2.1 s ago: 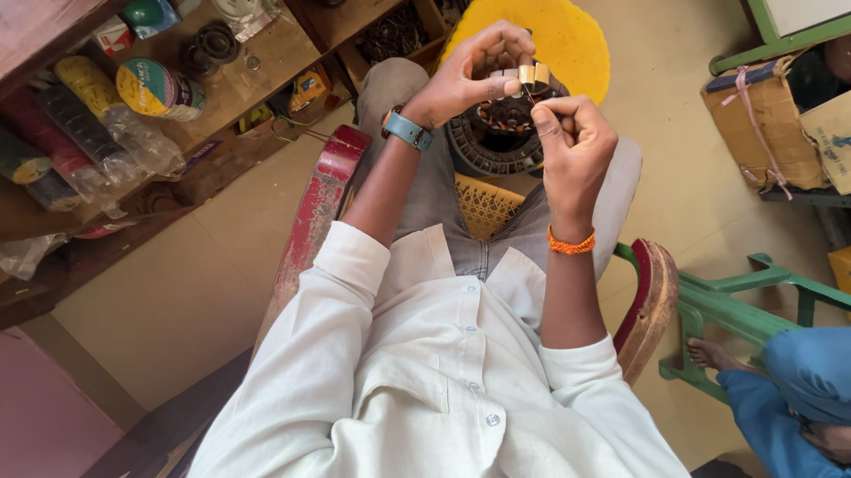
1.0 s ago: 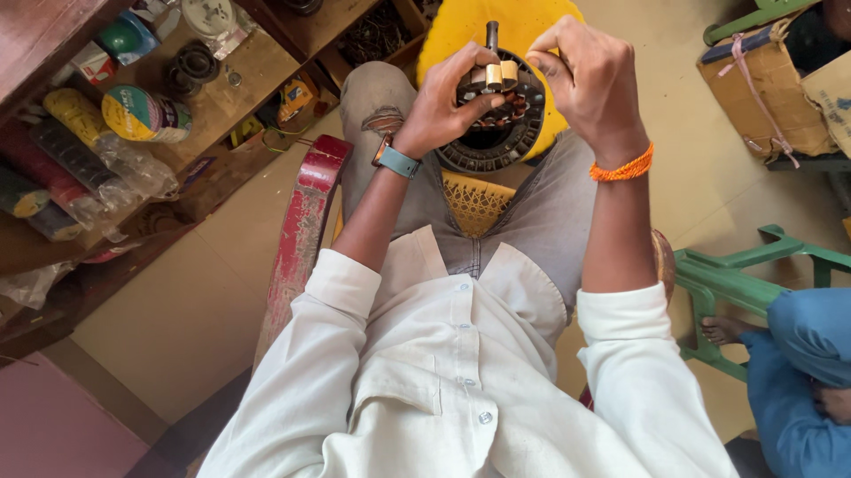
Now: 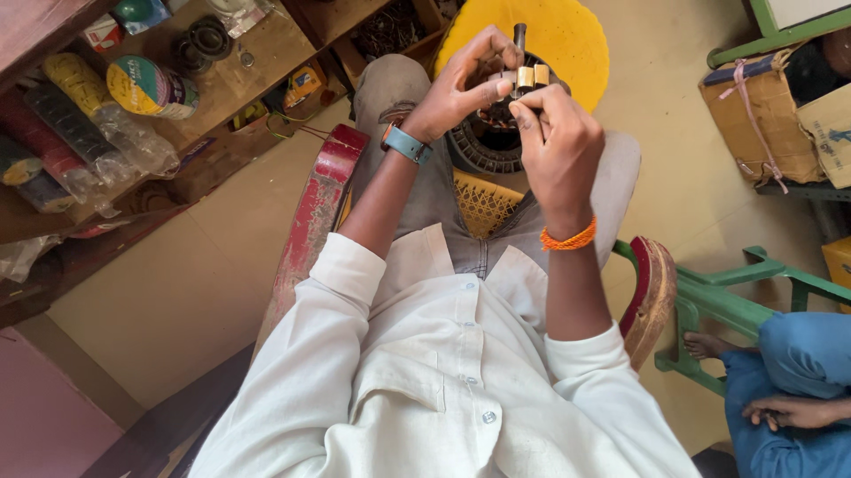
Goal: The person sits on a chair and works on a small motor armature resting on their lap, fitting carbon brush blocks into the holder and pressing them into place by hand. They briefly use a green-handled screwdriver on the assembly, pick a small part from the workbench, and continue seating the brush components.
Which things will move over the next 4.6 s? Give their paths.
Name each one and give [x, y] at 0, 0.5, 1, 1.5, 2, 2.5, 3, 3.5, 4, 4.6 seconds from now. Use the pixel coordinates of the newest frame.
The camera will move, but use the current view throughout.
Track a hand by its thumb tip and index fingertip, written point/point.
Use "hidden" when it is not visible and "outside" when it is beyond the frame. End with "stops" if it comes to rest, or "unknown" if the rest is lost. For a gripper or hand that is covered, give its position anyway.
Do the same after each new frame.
left hand: [510, 86]/[508, 68] [509, 84]/[511, 63] [503, 84]/[506, 62] [526, 103]/[525, 47] [523, 101]/[519, 61] [514, 82]/[512, 14] [508, 77]/[515, 66] [528, 106]/[525, 65] [526, 100]/[520, 64] [522, 104]/[518, 67]
right hand: [514, 104]/[527, 109] [528, 113]/[533, 123] [559, 89]/[554, 101] [526, 148]/[527, 152] [570, 57]/[583, 65] [531, 42]/[539, 38] [531, 83]/[539, 81] [533, 141]/[532, 142] [564, 54]/[574, 63] [544, 44]/[558, 44]

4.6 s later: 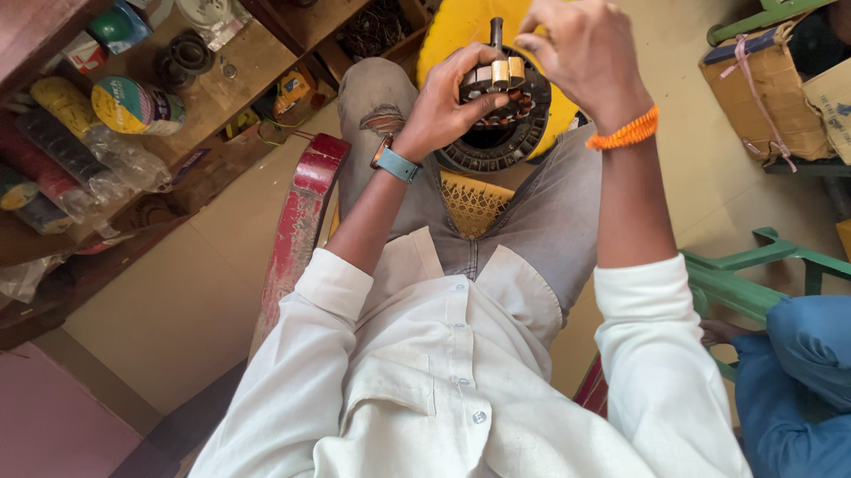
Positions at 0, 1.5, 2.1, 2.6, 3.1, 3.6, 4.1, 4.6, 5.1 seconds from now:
left hand: [505, 101]/[497, 64] [507, 94]/[498, 55] [506, 95]/[499, 57] [492, 72]/[495, 39] [497, 99]/[504, 20] [504, 91]/[502, 65] [504, 95]/[502, 63] [519, 95]/[509, 65] [523, 96]/[510, 69]
right hand: [523, 38]/[537, 37] [489, 132]/[494, 136] [551, 54]/[568, 62] [538, 35]/[542, 30] [526, 57]/[535, 49] [545, 87]/[551, 87] [557, 113]/[564, 116] [578, 96]/[587, 102] [552, 46]/[568, 50]

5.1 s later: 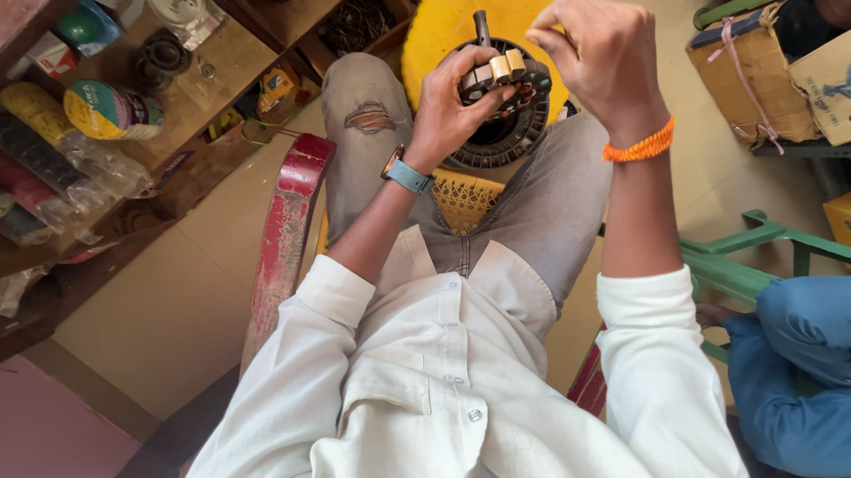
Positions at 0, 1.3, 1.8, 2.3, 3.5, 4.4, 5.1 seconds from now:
left hand: [510, 88]/[496, 60] [491, 76]/[476, 21] [500, 77]/[493, 41] [508, 75]/[500, 43] [507, 89]/[498, 56] [486, 64]/outside [499, 85]/[495, 59]
right hand: [537, 37]/[553, 40] [516, 34]/[527, 35] [508, 45]/[521, 48] [534, 59]/[552, 62] [555, 56]/[575, 65] [484, 45]/[496, 32] [521, 80]/[529, 82]

